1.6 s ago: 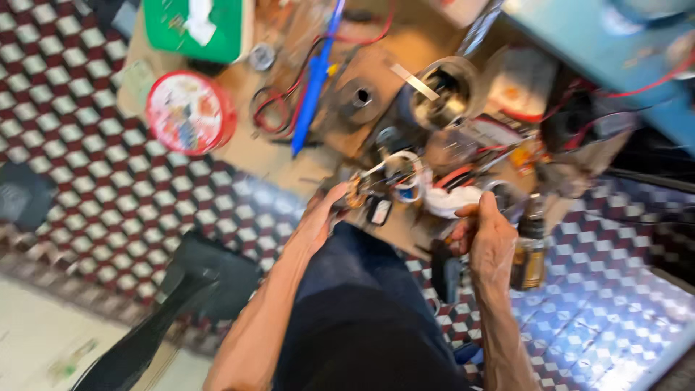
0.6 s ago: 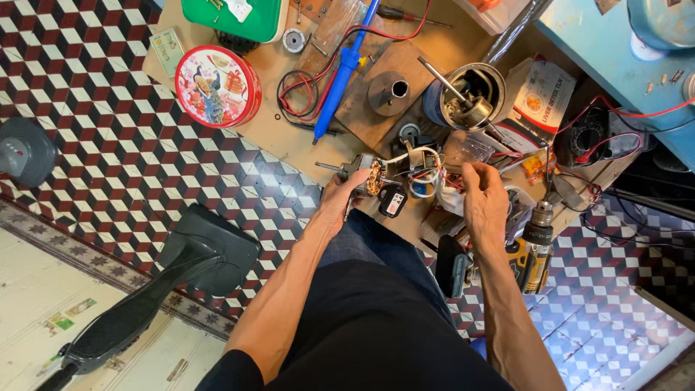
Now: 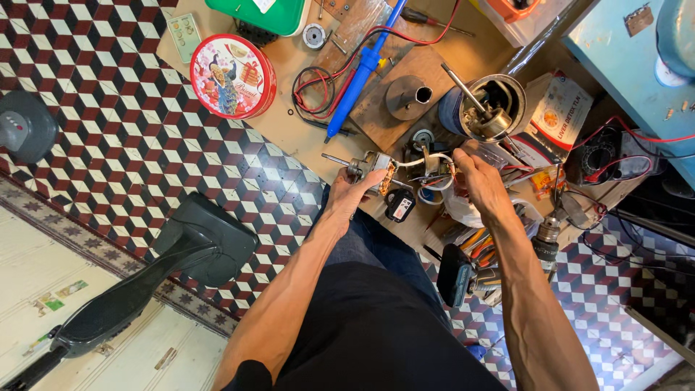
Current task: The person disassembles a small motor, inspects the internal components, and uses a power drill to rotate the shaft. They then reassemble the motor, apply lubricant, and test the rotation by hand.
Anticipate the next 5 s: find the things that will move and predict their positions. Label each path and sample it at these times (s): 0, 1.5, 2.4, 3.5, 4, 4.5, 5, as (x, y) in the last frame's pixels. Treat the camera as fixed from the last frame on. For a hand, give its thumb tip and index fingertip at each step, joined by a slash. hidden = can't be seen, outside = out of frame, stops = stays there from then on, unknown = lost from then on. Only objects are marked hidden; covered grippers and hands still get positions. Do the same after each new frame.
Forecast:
small electric fan motor with wires: (378, 174) (382, 172) (386, 162) (396, 170) (404, 173) (422, 183) (452, 175)
left hand: (381, 175)/(367, 174) (382, 173)/(364, 172) (388, 169)/(364, 154) (397, 177)/(371, 159) (401, 188)/(379, 147) (424, 214)/(394, 151) (431, 187)/(429, 129)
right hand: (461, 154)/(456, 169) (451, 153)/(443, 165) (460, 157)/(447, 160) (467, 185)/(447, 174) (497, 194)/(468, 173) (514, 232)/(493, 192) (539, 237)/(539, 193)

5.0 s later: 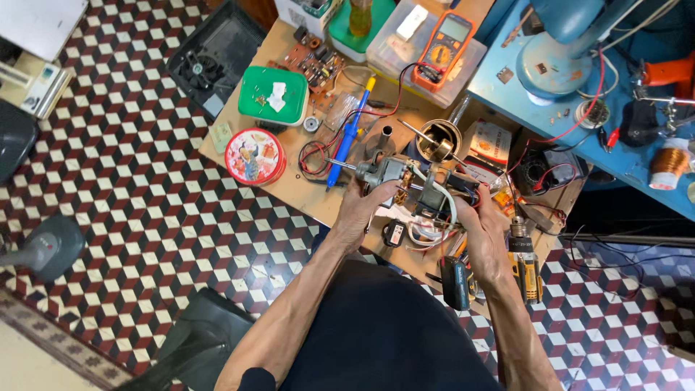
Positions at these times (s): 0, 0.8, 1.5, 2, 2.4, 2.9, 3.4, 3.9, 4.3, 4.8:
small electric fan motor with wires: (404, 182) (412, 138) (426, 133) (421, 131) (419, 133) (413, 136) (393, 135) (375, 125) (337, 107) (164, 104)
left hand: (392, 188)/(387, 162) (404, 133)/(413, 112) (414, 124)/(425, 108) (407, 130)/(424, 112) (408, 138)/(424, 115) (405, 136)/(421, 120) (385, 116)/(398, 131) (371, 122)/(375, 103) (312, 85)/(340, 99) (136, 92)/(206, 77)
right hand: (460, 202)/(461, 187) (464, 153)/(448, 157) (462, 149)/(461, 144) (408, 158)/(457, 134) (406, 157)/(449, 135) (403, 151)/(441, 129) (482, 137)/(470, 146) (412, 161)/(417, 162) (411, 177)/(417, 164) (304, 195)/(304, 188)

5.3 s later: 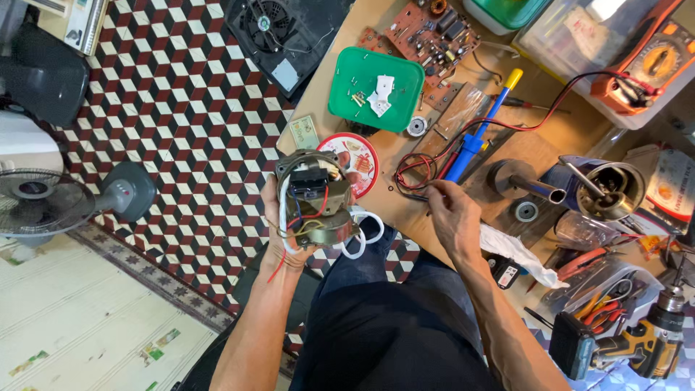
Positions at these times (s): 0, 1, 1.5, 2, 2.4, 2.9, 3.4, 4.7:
small electric fan motor with wires: (315, 198) (361, 213) (446, 239) (390, 242) (304, 234) (310, 234) (322, 228) (322, 222)
long dark screw: (417, 195) (436, 163) (495, 222) hidden hidden hidden hidden hidden
left hand: (264, 175)/(327, 153) (313, 171)/(384, 164) (416, 190)/(488, 189) (362, 197)/(416, 206) (273, 200)/(340, 189) (275, 202)/(330, 191) (289, 197)/(340, 186) (285, 196)/(338, 185)
right hand: (432, 192)/(432, 187) (450, 171)/(451, 165) (508, 236)/(502, 233) (435, 224)/(431, 212) (464, 143)/(468, 135) (438, 143)/(442, 139) (440, 158)/(436, 153) (439, 153)/(433, 142)

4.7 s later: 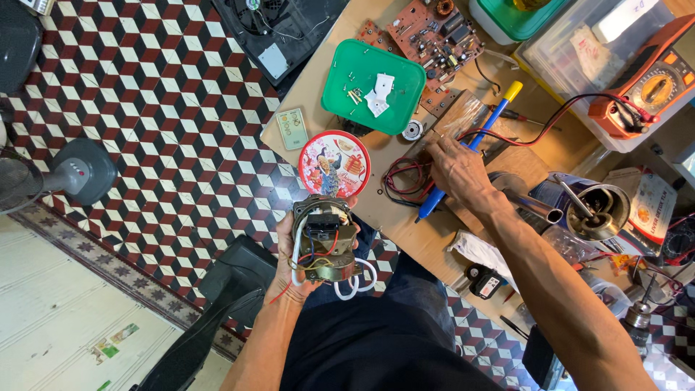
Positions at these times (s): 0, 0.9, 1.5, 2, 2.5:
small electric fan motor with wires: (324, 237) (330, 229) (438, 223) outside outside
left hand: (285, 207)/(342, 197) (293, 198)/(349, 191) (404, 176)/(459, 198) outside outside
right hand: (440, 165)/(435, 153) (437, 183)/(432, 173) (468, 207)/(473, 196) outside outside

